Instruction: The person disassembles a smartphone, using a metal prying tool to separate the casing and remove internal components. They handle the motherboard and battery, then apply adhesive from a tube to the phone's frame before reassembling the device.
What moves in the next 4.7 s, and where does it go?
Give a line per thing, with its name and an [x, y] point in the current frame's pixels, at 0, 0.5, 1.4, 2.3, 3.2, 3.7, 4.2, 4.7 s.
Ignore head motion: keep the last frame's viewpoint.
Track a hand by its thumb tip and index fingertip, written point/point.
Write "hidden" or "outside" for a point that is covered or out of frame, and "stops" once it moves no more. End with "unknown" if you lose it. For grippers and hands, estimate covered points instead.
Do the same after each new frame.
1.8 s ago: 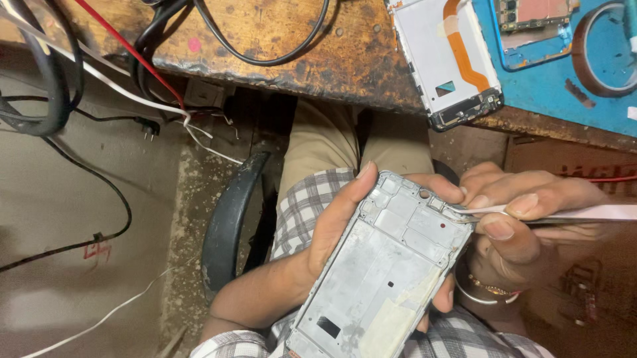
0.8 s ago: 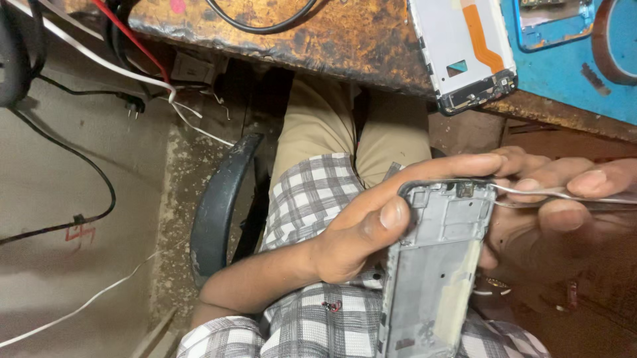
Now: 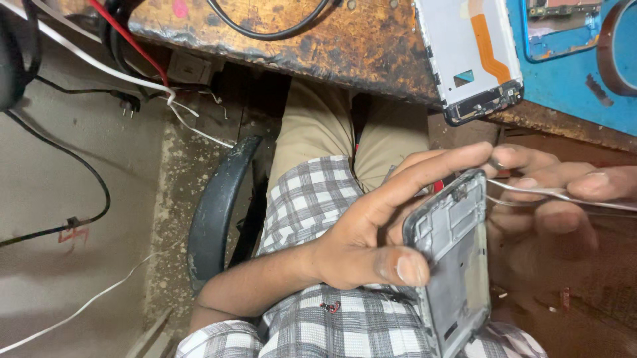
gray phone midframe: [454, 266] [385, 255] [371, 265] [356, 270] [361, 271] [358, 275] [342, 282] [352, 264]
metal tweezers: [577, 202] [569, 201] [541, 197] [523, 183] [528, 179] [529, 177] [514, 171] [513, 151]
tiny earpiece speaker: [430, 179] [403, 168] [429, 199] [429, 218] hidden hidden hidden hidden
left hand: [420, 270]/[460, 161] [350, 185]/[429, 142] [364, 161]/[464, 169] [379, 171]/[459, 169] [381, 189]/[430, 145] [400, 210]/[436, 151] [417, 228]/[437, 160] [397, 205]/[435, 161]
right hand: [565, 214]/[564, 190] [583, 216]/[589, 203] [535, 202]/[538, 177] [516, 190]/[523, 157] [490, 182]/[478, 183] [477, 200]/[462, 198] [463, 197]/[468, 200] [469, 193]/[490, 147]

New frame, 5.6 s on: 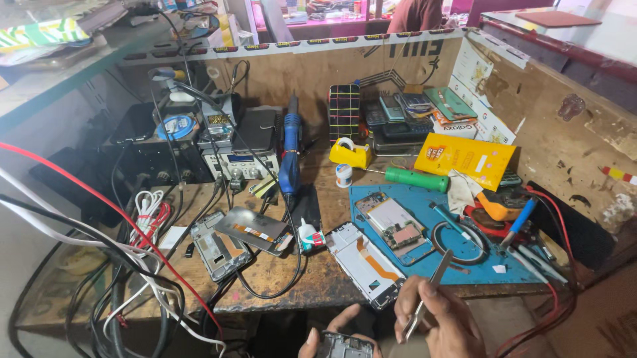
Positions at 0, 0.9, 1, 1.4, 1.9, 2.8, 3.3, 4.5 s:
gray phone midframe: [346, 348] outside outside outside outside outside outside outside
metal tweezers: [428, 295] [624, 327] [598, 327] [505, 329] [412, 330] [388, 354] [392, 355] [395, 350]
left hand: [313, 328]/[356, 310] [321, 327]/[366, 309] [317, 336]/[364, 315] outside/[358, 330] outside/[321, 329] outside/[322, 337] outside/[325, 334] outside/[323, 336]
right hand: [425, 287]/[406, 301] [466, 271]/[448, 295] [470, 260]/[452, 284] [523, 248]/[512, 282] outside/[384, 343] outside outside outside/[369, 346]

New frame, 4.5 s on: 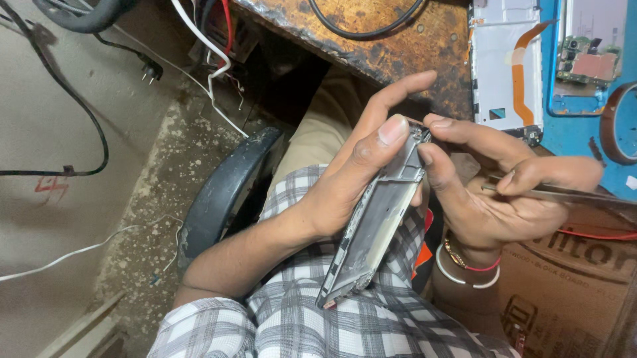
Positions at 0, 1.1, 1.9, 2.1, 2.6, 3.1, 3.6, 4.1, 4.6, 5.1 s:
gray phone midframe: [376, 219] [373, 211] [357, 209] [361, 196] [396, 170] outside outside outside stops
metal tweezers: [562, 197] [610, 198] outside outside [549, 198] outside outside outside outside [524, 258]
white phone frame with orange flex cable: [506, 65] [506, 65] [506, 65] [506, 65] [506, 65] [506, 65] [506, 65] [512, 51] [539, 77] [370, 157]
left hand: [391, 123]/[423, 82] [375, 113]/[421, 83] [394, 90]/[428, 90] [369, 89]/[420, 71] [387, 130]/[390, 39] [425, 144]/[442, 85] [423, 152]/[445, 109] [399, 106]/[423, 78] [415, 105]/[427, 65] [352, 103]/[391, 50]
right hand: [430, 146]/[510, 158] [541, 139]/[598, 156] [612, 158]/outside [628, 187]/outside [475, 223]/[521, 222] outside outside [492, 99]/[611, 72] [520, 132]/outside [447, 229]/[525, 236]

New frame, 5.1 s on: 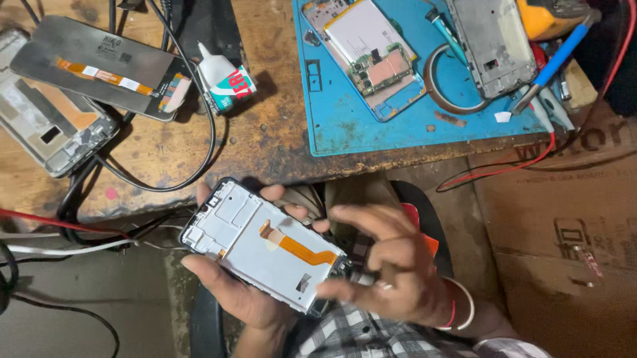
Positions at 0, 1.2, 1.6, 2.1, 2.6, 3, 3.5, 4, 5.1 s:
metal tweezers: [390, 273] hidden [436, 272] [433, 265] [410, 170] [400, 167] [433, 183] [439, 204] [403, 169]
white phone frame with orange flex cable: [264, 247] [346, 256] [343, 263] [341, 266] [356, 265] [355, 269] [355, 270] [354, 272] [358, 286]
left hand: [181, 264]/[208, 184] [271, 243]/[309, 193] [270, 245]/[312, 193] [267, 243]/[312, 192] [284, 245]/[335, 199] [290, 246]/[340, 199] [287, 235]/[337, 205] [288, 244]/[340, 203] [282, 255]/[326, 204]
right hand: [324, 286]/[377, 258] [406, 170]/[415, 165] [339, 215]/[341, 219] [340, 211]/[339, 205] [357, 205]/[353, 185] [360, 203]/[375, 176] [381, 206]/[366, 201] [380, 220]/[369, 196] [379, 202]/[379, 180]

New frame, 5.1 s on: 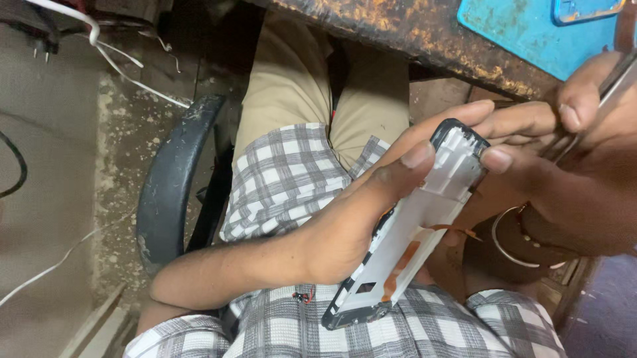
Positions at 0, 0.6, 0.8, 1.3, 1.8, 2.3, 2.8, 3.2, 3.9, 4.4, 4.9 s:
metal tweezers: [597, 104] [577, 77] [593, 74] [594, 76] outside [609, 172] [617, 191] [590, 189] [581, 192] [564, 197] [537, 225]
white phone frame with orange flex cable: [410, 224] [409, 217] [412, 218] [416, 216] [419, 215] [413, 228] [424, 231] [424, 231] [424, 231] [443, 245] [419, 271]
tiny earpiece speaker: hidden hidden hidden hidden [487, 137] [486, 137] [496, 148] [492, 149] [490, 147] [505, 162] hidden
left hand: [417, 146]/[474, 104] [419, 143]/[472, 109] [426, 140]/[478, 108] [436, 139]/[472, 111] [410, 137]/[461, 105] [386, 108]/[465, 107] [391, 124]/[470, 122] [401, 127]/[470, 115] [394, 133]/[456, 128] [374, 125]/[483, 148] [403, 157]/[465, 197]
right hand: [503, 137]/[543, 106] [488, 147]/[530, 107] [496, 152]/[539, 110] [497, 149]/[544, 109] [508, 159]/[576, 138] [624, 163]/[567, 174] [566, 193]/[607, 164] [525, 178]/[572, 163] [511, 177]/[542, 170] [512, 201]/[537, 199] [510, 217]/[537, 214]

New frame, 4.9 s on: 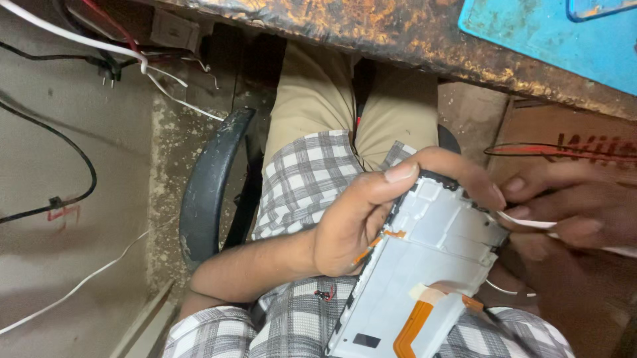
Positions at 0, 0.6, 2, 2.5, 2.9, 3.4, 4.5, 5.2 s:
metal tweezers: [557, 231] [569, 253] [576, 155] [534, 191] [589, 267] [549, 224] [526, 228] [577, 201]
white phone frame with orange flex cable: [418, 273] [412, 269] [397, 259] [404, 254] [404, 256] [396, 251] [389, 250] [387, 256]
tiny earpiece speaker: hidden hidden [454, 181] [453, 184] [452, 187] [443, 173] [426, 176] [441, 187]
left hand: [401, 162]/[468, 201] [396, 157]/[456, 207] [375, 145]/[449, 148] [369, 157]/[444, 154] [365, 173]/[448, 148] [365, 166]/[433, 153] [355, 165]/[425, 150] [363, 181]/[429, 142]
right hand: [528, 222]/[558, 219] [511, 251]/[554, 238] [542, 199]/[568, 160] [520, 217]/[549, 184] [504, 197]/[534, 173] [497, 186]/[526, 171] [492, 186]/[523, 190] [506, 171]/[558, 153]

